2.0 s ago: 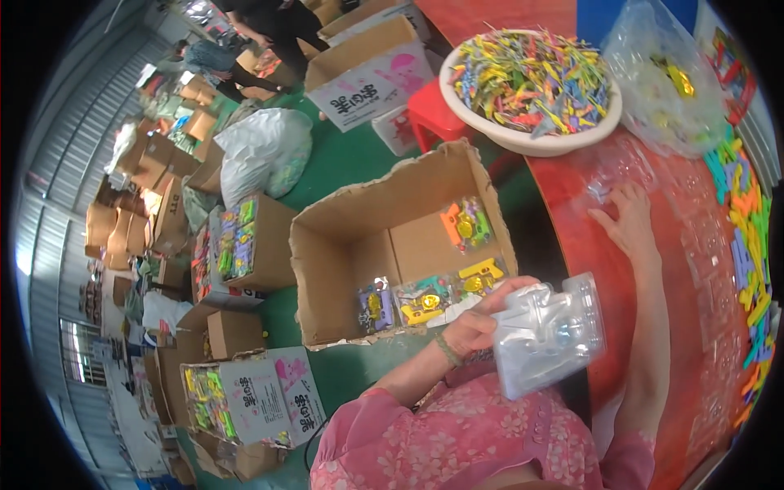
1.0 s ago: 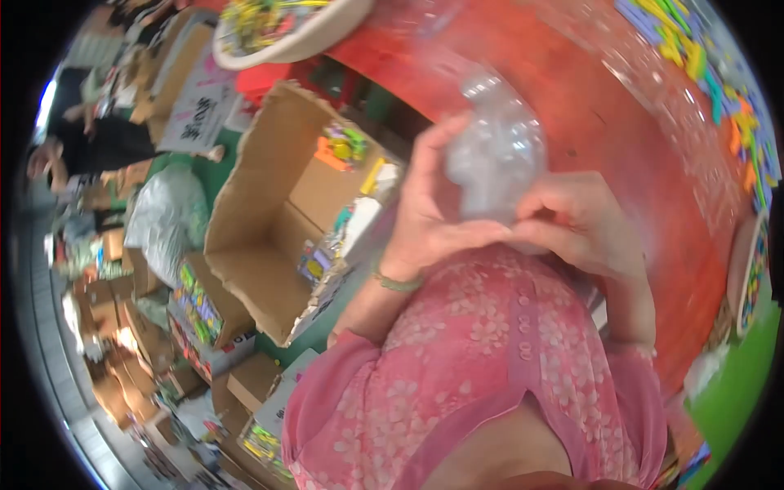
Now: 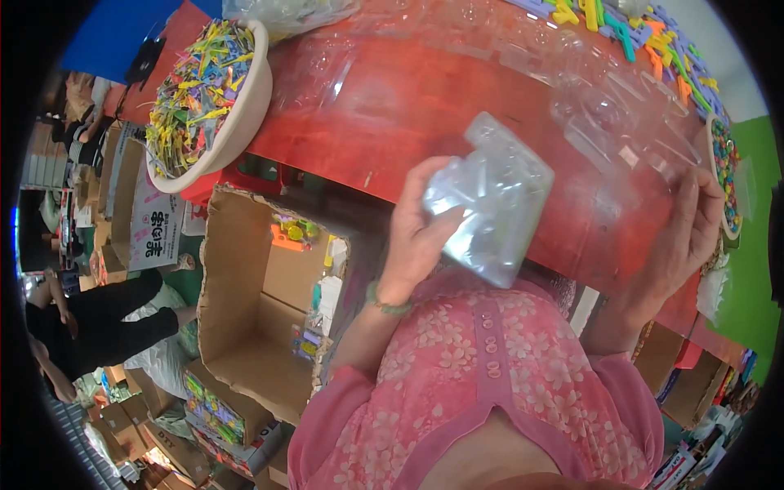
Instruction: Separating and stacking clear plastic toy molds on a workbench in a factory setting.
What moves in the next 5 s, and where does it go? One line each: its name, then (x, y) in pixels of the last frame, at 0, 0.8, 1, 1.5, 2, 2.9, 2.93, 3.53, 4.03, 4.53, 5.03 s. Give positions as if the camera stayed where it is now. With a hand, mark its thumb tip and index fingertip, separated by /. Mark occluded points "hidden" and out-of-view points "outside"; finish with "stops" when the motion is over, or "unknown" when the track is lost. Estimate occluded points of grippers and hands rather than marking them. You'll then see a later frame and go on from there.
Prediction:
stack of clear plastic molds: (492, 202) (532, 170) stops
clear plastic mold: (619, 122) (429, 151) (435, 150) (435, 159) (439, 153) (419, 74) (401, 87) (360, 111) (371, 99) (388, 91) (384, 92)
clear plastic mold: (619, 122) (432, 152) (437, 150) (438, 157) (442, 153) (326, 204) (325, 206) (332, 207) (436, 145) (472, 124) (466, 130)
left hand: (459, 212)/(447, 162) (366, 203)/(408, 153) (368, 197)/(415, 154) (408, 223)/(424, 160) (454, 227)/(431, 156) (304, 237)/(311, 227) (305, 236)/(311, 227) (296, 255)/(309, 240) (370, 222)/(353, 190) (425, 167)/(403, 138) (475, 228)/(464, 216)
right hand: (685, 176)/(680, 166) (448, 244)/(446, 218) (450, 232)/(447, 216) (454, 235)/(450, 225) (466, 231)/(447, 208) (473, 98)/(461, 91) (446, 111)/(431, 104) (381, 155)/(388, 133) (487, 133)/(488, 127) (504, 95)/(518, 105) (530, 169)/(540, 148)

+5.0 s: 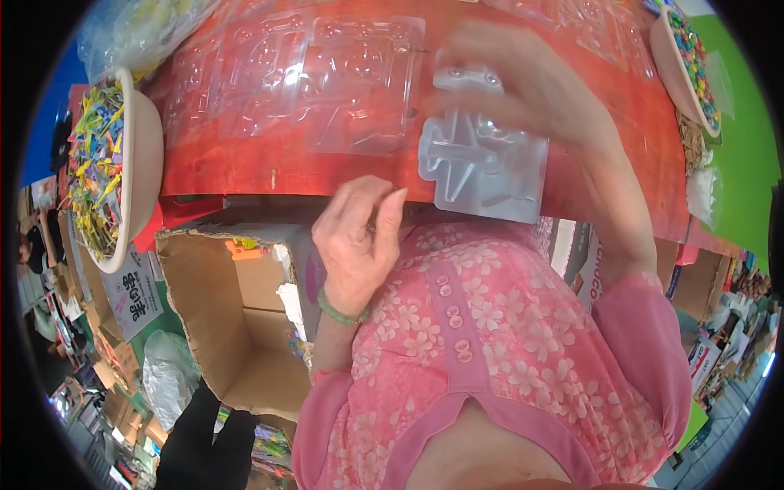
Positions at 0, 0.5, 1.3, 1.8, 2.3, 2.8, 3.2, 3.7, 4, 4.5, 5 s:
stack of clear plastic molds: (484, 149) (493, 130) (525, 199) (541, 216) (538, 203) (544, 203) (555, 201) (579, 172) (575, 171) (570, 194) (580, 185)
left hand: (400, 193)/(383, 183) (426, 196)/(429, 169) (543, 249)/(544, 129) (541, 279)/(567, 159) (537, 256)/(555, 144) (540, 242)/(554, 133) (553, 239)/(584, 132) (569, 202)/(590, 111) (563, 169)/(572, 98) (562, 175)/(568, 102) (595, 195)/(569, 106)
right hand: (445, 105)/(454, 75) (474, 222)/(479, 197) (542, 265)/(543, 213) (563, 267)/(556, 232) (551, 263)/(541, 220) (561, 248)/(547, 214) (560, 246)/(559, 213) (584, 230)/(580, 185) (580, 250)/(579, 202) (596, 243)/(583, 224) (616, 227)/(615, 223)

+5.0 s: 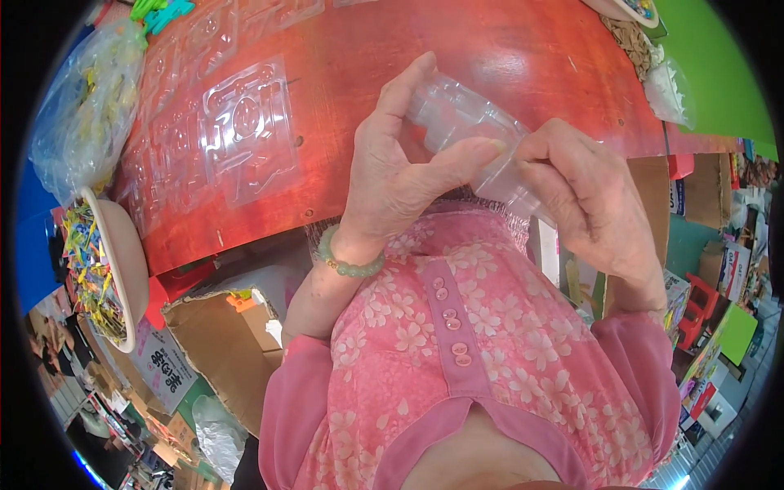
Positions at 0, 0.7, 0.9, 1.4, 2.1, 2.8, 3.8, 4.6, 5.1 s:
stack of clear plastic molds: (475, 141) (468, 174) (472, 177) (467, 185) (477, 174) (464, 152) (196, 253) (258, 178) (306, 161)
clear plastic mold: hidden (531, 86) (515, 94) (464, 138) (457, 150) (444, 133) (374, 87) (344, 68) (335, 57)
left hand: (487, 146)/(435, 63) (446, 202)/(444, 104) (446, 180)/(439, 128) (477, 174)/(456, 146) (501, 204)/(460, 147) (460, 170)/(449, 137) (165, 300)/(162, 253) (215, 228)/(209, 224) (260, 221)/(242, 214)
right hand: (537, 170)/(533, 165) (600, 88)/(591, 98) (565, 119)/(571, 117) (517, 209)/(518, 186) (528, 212)/(522, 197) (493, 192)/(494, 192) (438, 149)/(415, 138) (371, 139)/(368, 131) (436, 102)/(421, 64)

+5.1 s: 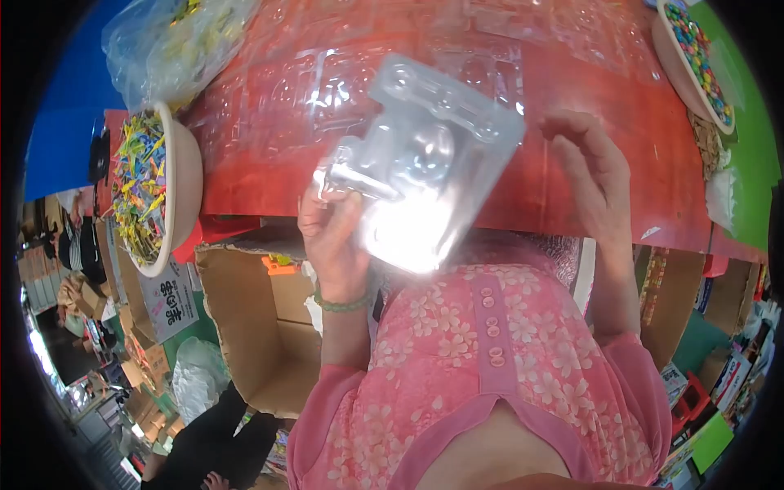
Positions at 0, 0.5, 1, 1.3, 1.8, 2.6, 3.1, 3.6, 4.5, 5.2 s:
stack of clear plastic molds: (419, 165) (499, 203) (520, 233) (545, 229) (540, 227) (416, 180) (462, 157) (526, 174) (504, 172) (531, 177)
clear plastic mold: hidden hidden hidden hidden (690, 216) (574, 114) (561, 89) (598, 125) stops
left hand: (356, 204)/(342, 192) (464, 231)/(457, 214) (501, 248)/(502, 235) (507, 237)/(523, 224) (486, 226)/(501, 214) (334, 204)/(347, 170) (366, 187)/(385, 144) (376, 156)/(482, 136) (503, 171)/(513, 137) (486, 131)/(518, 136)
right hand: (549, 157)/(546, 119) (532, 193)/(546, 135) (540, 239)/(536, 216) (567, 279)/(569, 256) (709, 193)/(707, 183) (594, 132)/(604, 95) (576, 142)/(586, 105) (584, 156)/(593, 97) (563, 266)/(588, 225) (530, 289)/(538, 268)

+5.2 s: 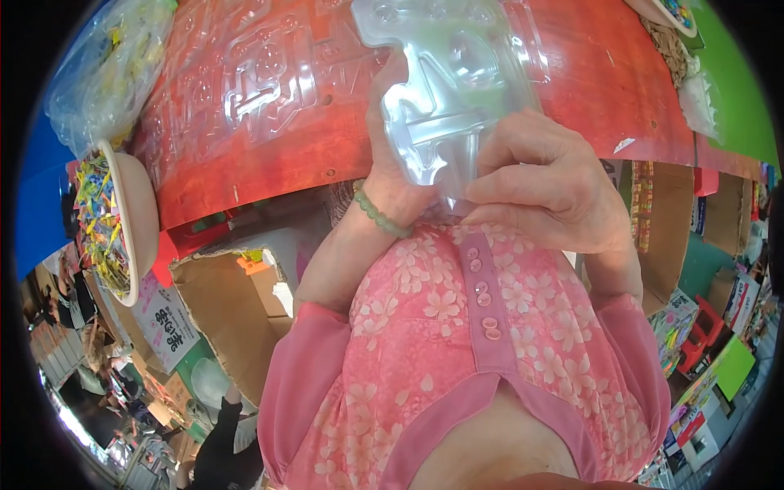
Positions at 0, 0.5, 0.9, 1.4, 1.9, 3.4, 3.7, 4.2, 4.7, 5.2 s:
stack of clear plastic molds: (451, 98) (473, 108) (484, 121) (501, 121) (503, 167) (617, 102) (468, 94) (380, 130) (376, 136) (362, 140)
clear plastic mold: hidden hidden hidden hidden (628, 116) (689, 109) (601, 79) (578, 53) (561, 43) (553, 49)
clear plastic mold: hidden hidden hidden hidden (638, 108) (654, 88) stops
left hand: (395, 66)/(437, 64) (430, 71)/(465, 67) (445, 73)/(480, 74) (439, 84)/(490, 64) (460, 176)/(508, 122) (608, 73)/(625, 87) (412, 81)/(452, 72) (359, 140)/(365, 119) (341, 138)/(355, 109) unknown
right hand: (476, 224)/(477, 196) (495, 231)/(493, 202) (508, 237)/(503, 212) (562, 203)/(569, 192) (725, 163)/(716, 154) (702, 162)/(711, 159) (649, 145)/(664, 145) (605, 108)/(611, 95) (586, 101)/(581, 82) (610, 124)/(630, 99)

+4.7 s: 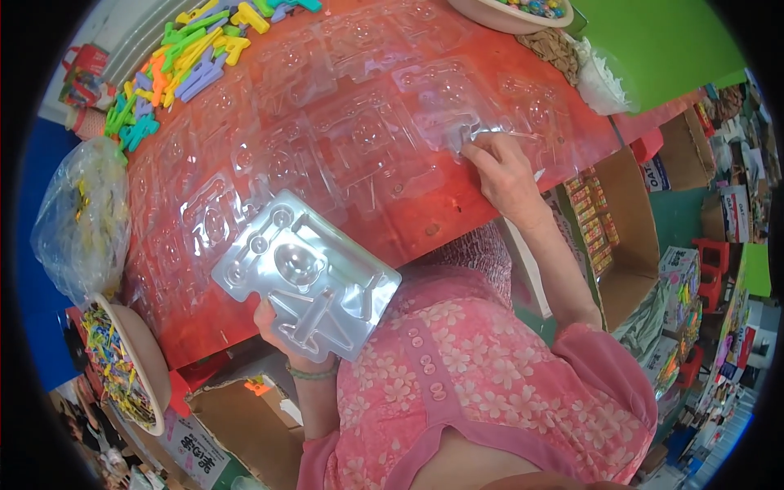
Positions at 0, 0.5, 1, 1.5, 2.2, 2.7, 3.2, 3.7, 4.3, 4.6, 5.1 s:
stack of clear plastic molds: (309, 276) (300, 281) (291, 287) (294, 283) (296, 263) (325, 250) (406, 79) (437, 19) outside (616, 2) (616, 44)
clear plastic mold: (537, 120) (537, 120) (557, 116) (523, 84) (527, 91) (527, 91) (527, 91) (527, 91) (527, 91) (527, 91) hidden
right hand: (483, 159)/(470, 146) (512, 169)/(522, 134) (554, 161)/(559, 150) (523, 126)/(527, 117) (540, 137)/(536, 128) (409, 231)/(374, 198) (492, 135)/(469, 92) (502, 51)/(487, 37) (624, 0)/outside (648, 30)/(636, 26) (652, 58)/(650, 59)

